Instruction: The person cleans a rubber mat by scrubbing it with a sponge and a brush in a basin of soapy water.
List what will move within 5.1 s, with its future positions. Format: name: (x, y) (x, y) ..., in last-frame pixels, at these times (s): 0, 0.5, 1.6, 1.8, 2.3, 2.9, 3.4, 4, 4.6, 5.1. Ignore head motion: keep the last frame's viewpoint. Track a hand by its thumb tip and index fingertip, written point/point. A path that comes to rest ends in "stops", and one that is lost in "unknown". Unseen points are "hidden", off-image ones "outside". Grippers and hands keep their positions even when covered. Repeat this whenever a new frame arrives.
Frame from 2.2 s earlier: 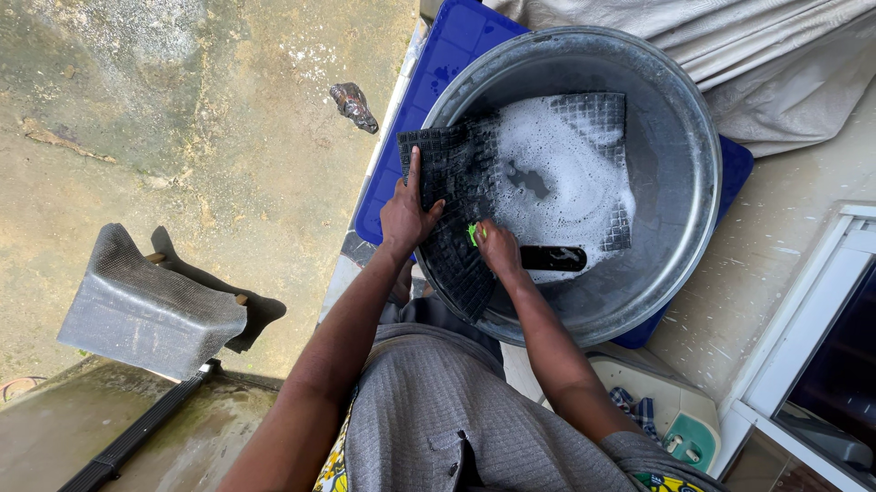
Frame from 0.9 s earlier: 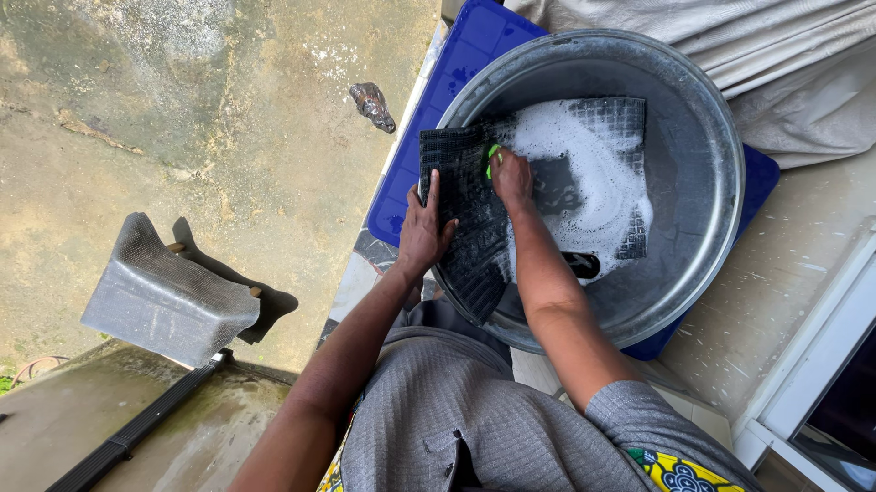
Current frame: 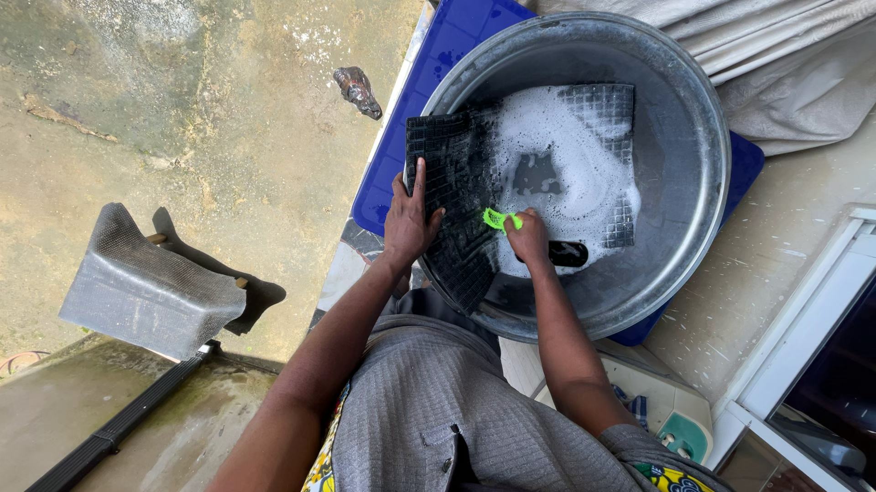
green net sponge: (500, 219) (521, 194) (504, 191) (495, 177) (482, 187) (520, 214) (494, 212) (453, 240) (495, 215) (466, 222)
left hand: (442, 212)/(416, 158) (444, 216)/(419, 163) (443, 217)/(416, 162) (442, 218)/(416, 162) (442, 218)/(417, 163) (444, 220)/(420, 166) (443, 225)/(418, 173) (441, 226)/(418, 175) (444, 235)/(417, 182) (443, 236)/(415, 184)
right hand: (507, 217)/(515, 217) (512, 211)/(523, 180) (510, 172)/(524, 168) (495, 183)/(510, 168) (480, 192)/(485, 197) (519, 217)/(524, 216) (491, 215)/(495, 212) (456, 245)/(458, 245) (502, 218)/(504, 211) (472, 226)/(468, 218)

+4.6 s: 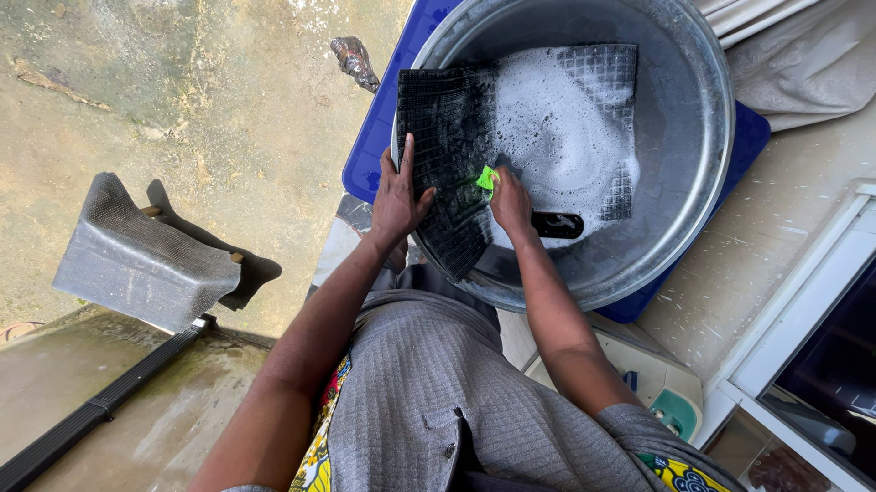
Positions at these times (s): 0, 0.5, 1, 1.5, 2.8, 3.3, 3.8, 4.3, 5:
black rubber mat: (515, 141) (512, 143) (516, 142) (512, 141) (517, 145) (516, 145) (510, 142) (496, 143) (489, 145)
green net sponge: (487, 178) (457, 182) (472, 180) (502, 171) (482, 216) (536, 172) (472, 204) (445, 238) (498, 183)
left hand: (434, 192)/(405, 132) (433, 193)/(403, 135) (434, 193)/(407, 138) (443, 219)/(406, 154) (443, 217)/(409, 151) (440, 220)/(406, 152) (438, 215)/(403, 150) (428, 216)/(392, 151) (422, 214)/(411, 169)
right hand: (494, 180)/(497, 174) (464, 187)/(460, 179) (472, 182)/(473, 175) (503, 185)/(506, 175) (485, 211)/(492, 212) (537, 187)/(543, 171) (470, 208)/(473, 204) (429, 232)/(434, 237) (497, 192)/(509, 182)

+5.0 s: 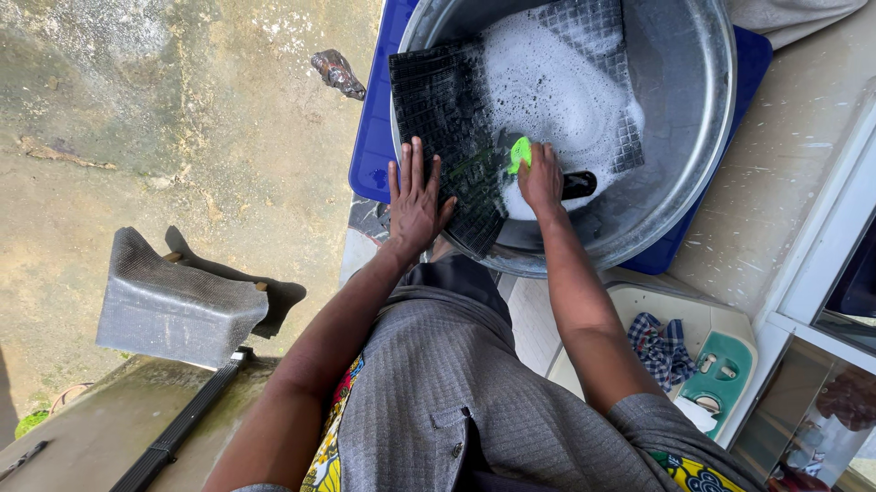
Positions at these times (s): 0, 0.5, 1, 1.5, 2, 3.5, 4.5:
black rubber mat: (509, 113) (521, 103) (529, 105) (518, 102) (512, 95) (521, 26) (519, 8)
green net sponge: (520, 154) (493, 161) (467, 162) (484, 193) (471, 193) (447, 99) (409, 29)
left hand: (453, 197)/(435, 154) (464, 195)/(461, 178) (461, 190)/(459, 175) (460, 199)/(452, 164) (461, 219)/(452, 169) (471, 155)/(428, 111) (474, 145)/(435, 100)
right hand: (521, 163)/(531, 150) (491, 159)/(491, 155) (462, 147)/(466, 157) (468, 188)/(480, 197) (454, 183)/(464, 191) (429, 95)/(437, 94) (398, 33)/(406, 32)

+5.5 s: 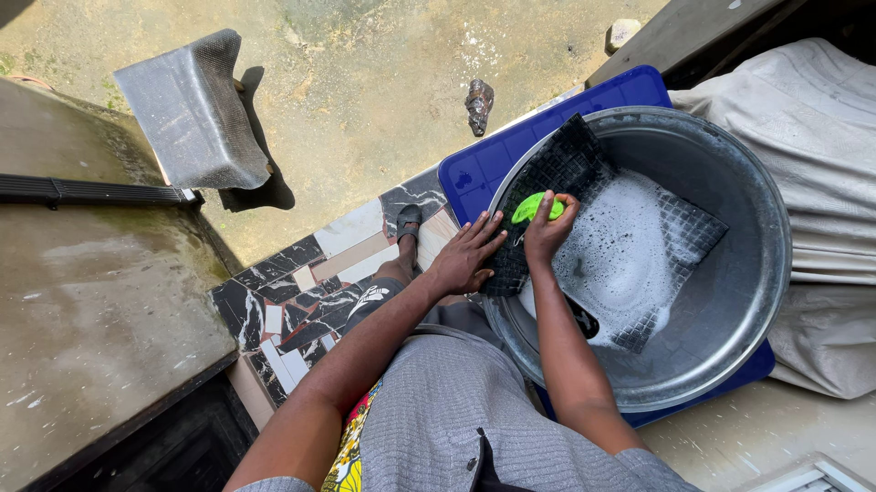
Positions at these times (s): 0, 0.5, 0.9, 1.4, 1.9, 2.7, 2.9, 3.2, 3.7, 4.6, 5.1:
green net sponge: (535, 208) (538, 179) (511, 234) (570, 257) (588, 269) (514, 225) (518, 226) (514, 242) (509, 287) (501, 242) (491, 296)
left hand: (490, 276)/(506, 231) (489, 277)/(504, 224) (487, 277)/(504, 225) (489, 275)/(511, 235) (484, 274)/(520, 251) (491, 268)/(519, 220) (486, 264)/(523, 228) (487, 261)/(512, 222) (488, 272)/(510, 222) (488, 269)/(495, 231) (487, 268)/(496, 230)
right hand: (548, 195)/(553, 199) (551, 167)/(546, 174) (511, 235)/(509, 241) (577, 255)/(583, 253) (585, 271)/(600, 265) (517, 215)/(516, 227) (525, 210)/(521, 221) (509, 229)/(507, 236) (509, 279)/(513, 289) (501, 236)/(501, 244) (489, 293)/(492, 299)

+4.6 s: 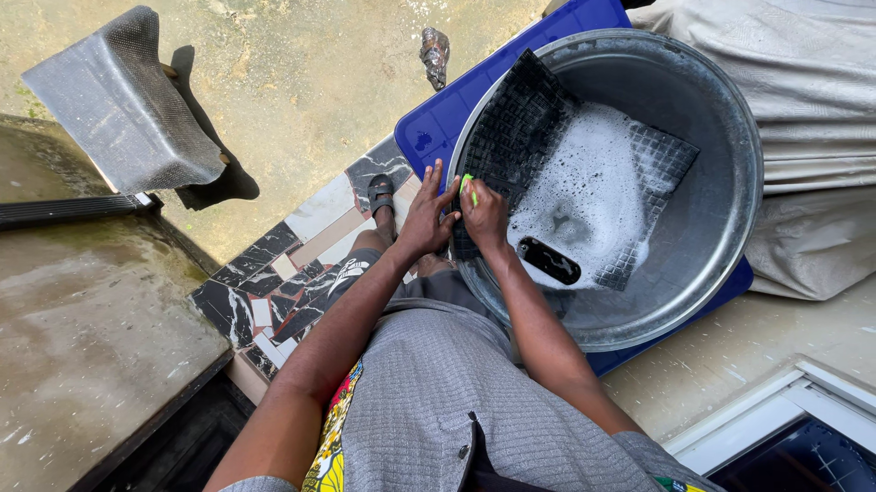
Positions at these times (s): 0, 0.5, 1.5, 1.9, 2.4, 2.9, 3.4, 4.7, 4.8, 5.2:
black rubber mat: (568, 175) (569, 178) (563, 181) (561, 182) (552, 196) (536, 203) (523, 201) (518, 188) (519, 187) (522, 179)
green net sponge: (468, 189) (467, 246) (543, 215) (480, 205) (478, 210) (467, 205) (443, 239) (441, 238) (456, 231) (512, 226)
left hand: (459, 219)/(460, 177) (458, 218)/(462, 177) (451, 219)/(453, 174) (448, 224)/(456, 173) (444, 234)/(457, 181) (434, 241)/(454, 188) (430, 240)/(445, 183) (424, 233)/(436, 168) (424, 233)/(439, 166) (435, 171)/(432, 113)
right hand: (467, 182)/(468, 191) (464, 243)/(468, 249) (537, 219)/(552, 206) (497, 190)/(482, 203) (495, 192)/(487, 204) (467, 201)/(474, 201) (444, 235)/(445, 248) (444, 230)/(446, 241) (466, 220)/(466, 230) (511, 218)/(525, 225)

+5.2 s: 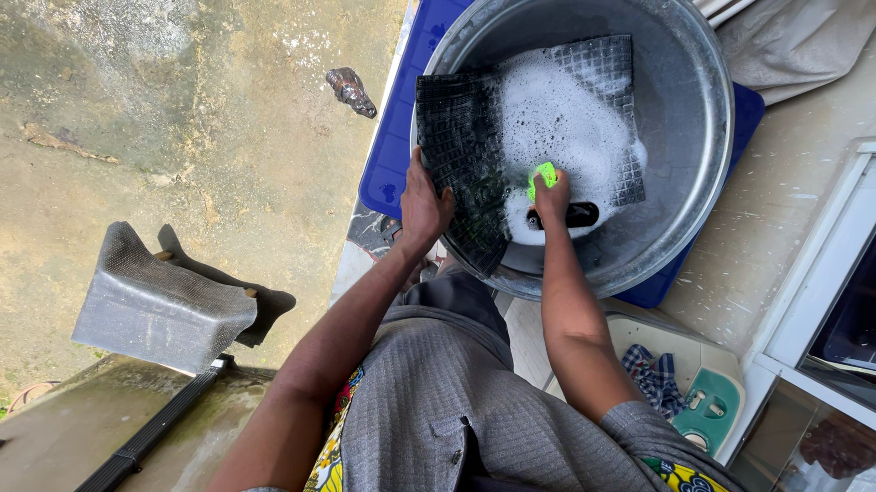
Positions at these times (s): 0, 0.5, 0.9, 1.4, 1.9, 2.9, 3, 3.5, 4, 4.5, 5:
black rubber mat: (524, 144) (510, 131) (483, 136) (484, 133) (471, 116) (467, 105) (464, 101) (462, 99) (455, 104) (467, 145) (501, 155)
green net sponge: (542, 179) (523, 206) (514, 220) (524, 219) (530, 229) hidden hidden hidden (522, 207) (589, 185) (651, 166)
left hand: (446, 190)/(410, 146) (458, 168)/(447, 159) (466, 152)/(464, 139) (464, 137)/(465, 114) (457, 113)/(444, 76) (472, 115)/(460, 68) (467, 112)/(457, 69) (466, 114)/(455, 69) (450, 116)/(437, 66) (413, 145)/(406, 99) (402, 162)/(402, 133)
right hand: (537, 173)/(553, 170) (527, 207)/(528, 190) (516, 196)/(524, 208) (531, 192)/(535, 193) (530, 212)/(533, 203) (506, 196)/(505, 197) (508, 201)/(508, 200) (511, 209)/(511, 206) (520, 187)/(521, 195) (592, 155)/(594, 154) (656, 129)/(662, 126)

